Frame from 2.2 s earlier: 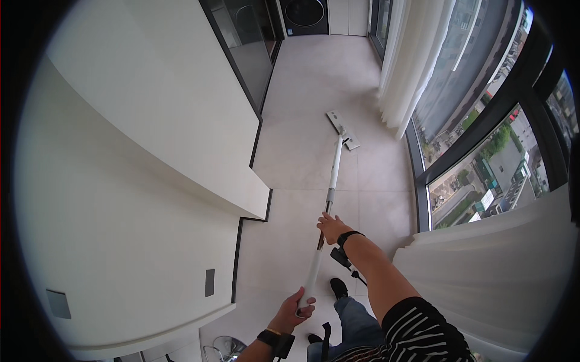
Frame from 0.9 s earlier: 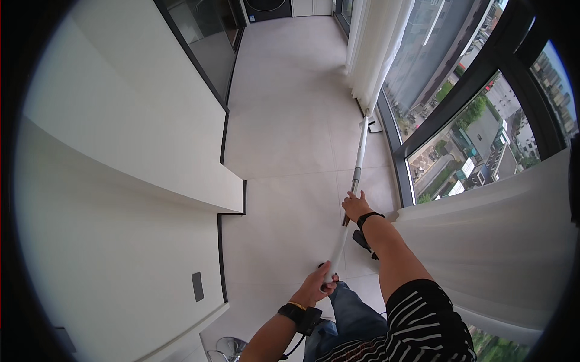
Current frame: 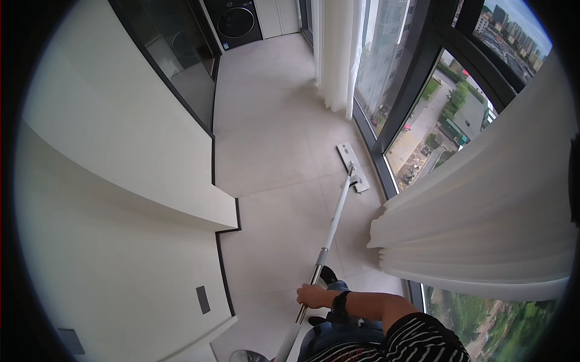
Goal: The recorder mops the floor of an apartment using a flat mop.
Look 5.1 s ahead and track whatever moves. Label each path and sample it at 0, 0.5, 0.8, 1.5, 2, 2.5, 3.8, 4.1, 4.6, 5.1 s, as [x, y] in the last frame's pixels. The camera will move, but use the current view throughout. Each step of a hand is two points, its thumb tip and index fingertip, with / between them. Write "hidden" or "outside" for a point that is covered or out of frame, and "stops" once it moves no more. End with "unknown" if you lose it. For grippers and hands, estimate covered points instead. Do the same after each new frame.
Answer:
white flat mop with long handle: [323, 256] [333, 223] [301, 319] [346, 326] outside outside outside outside outside outside
left hand: outside/[283, 361] [302, 325]/[304, 317] outside outside outside unknown
right hand: [305, 302]/[305, 301] [323, 262]/[320, 258] [284, 348]/[279, 344] [322, 337]/[321, 334] outside outside outside outside outside outside

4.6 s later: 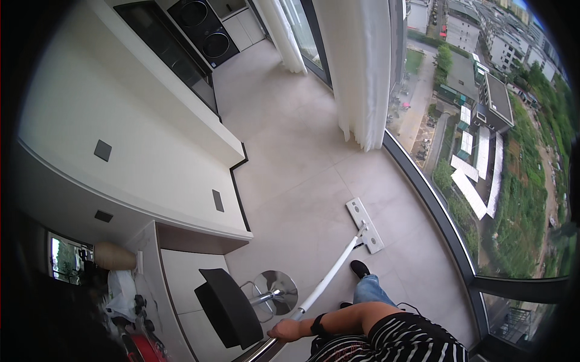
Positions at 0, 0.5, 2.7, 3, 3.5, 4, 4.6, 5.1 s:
white flat mop with long handle: [298, 314] [358, 260] [316, 284] [335, 225] [348, 326] outside [338, 298] [301, 239]
left hand: outside [268, 353]/[268, 341] outside [351, 317]/[333, 302] outside unknown
right hand: [280, 336]/[278, 332] [337, 279]/[336, 277] [318, 307]/[312, 300] [341, 272]/[330, 259] [365, 359]/outside outside [344, 319]/[331, 314] [337, 209]/[324, 195]

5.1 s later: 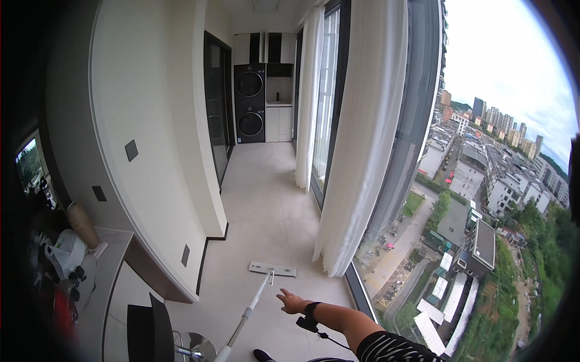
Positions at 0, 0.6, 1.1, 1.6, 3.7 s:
white flat mop with long handle: [246, 313] [232, 220] [251, 177] [240, 175] [245, 169]
long white sheer curtain: [370, 127] [370, 127] [377, 103] [384, 122] [385, 100]
left hand: outside [196, 242]/[187, 235] [212, 186]/[203, 177] [196, 180]/[190, 163] [198, 167]/[193, 156]
right hand: [283, 309]/[277, 295] [331, 204]/[328, 201] [345, 161]/[341, 157] [388, 176]/[391, 178] [369, 148]/[371, 148]

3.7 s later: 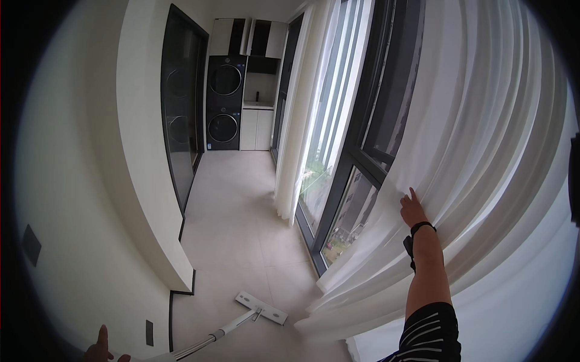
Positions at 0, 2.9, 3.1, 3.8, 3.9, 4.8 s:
white flat mop with long handle: [217, 334] hidden hidden outside [169, 361] [260, 327]
long white sheer curtain: [480, 172] [567, 216] [554, 208] [454, 355] stops
right hand: [405, 211]/[406, 209] [520, 266]/[517, 259] [508, 265]/[516, 266] outside outside/[331, 355] [250, 353]/[246, 346]

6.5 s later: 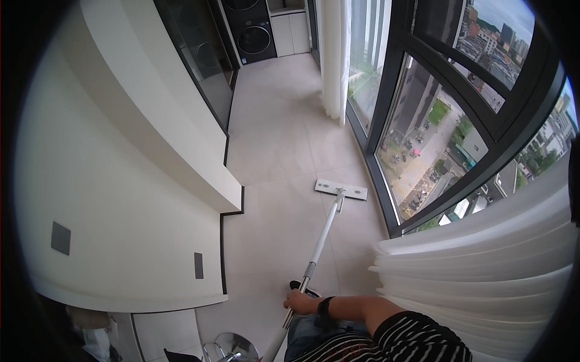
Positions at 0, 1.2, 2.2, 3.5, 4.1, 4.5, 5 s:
white flat mop with long handle: [310, 269] [310, 168] [303, 160] [256, 142] [270, 226] [249, 162] [273, 261]
left hand: outside [258, 217]/[260, 222] [220, 192]/[224, 194] [264, 189]/[269, 190] [289, 304]/[294, 303] [270, 213]/[277, 212] outside
right hand: [293, 308]/[288, 307] [294, 207]/[290, 206] [270, 194]/[275, 192] [269, 172]/[262, 167] [284, 257]/[280, 257] [267, 183]/[261, 187] [299, 283]/[295, 287]

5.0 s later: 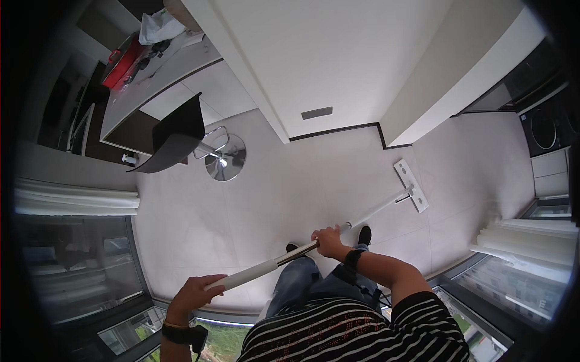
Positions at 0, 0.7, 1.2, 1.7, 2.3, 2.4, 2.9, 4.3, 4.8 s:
white flat mop with long handle: [343, 228] [163, 266] [155, 302] [133, 274] [111, 239] [108, 245] [100, 224] [106, 88] [114, 68]
right hand: [318, 246]/[313, 241] [179, 289]/[176, 288] [191, 325]/[191, 327] [164, 284]/[160, 281] [135, 264]/[131, 268] [128, 272]/[125, 275] [112, 245]/[111, 243] [111, 105]/[110, 105] [115, 85]/[115, 85]

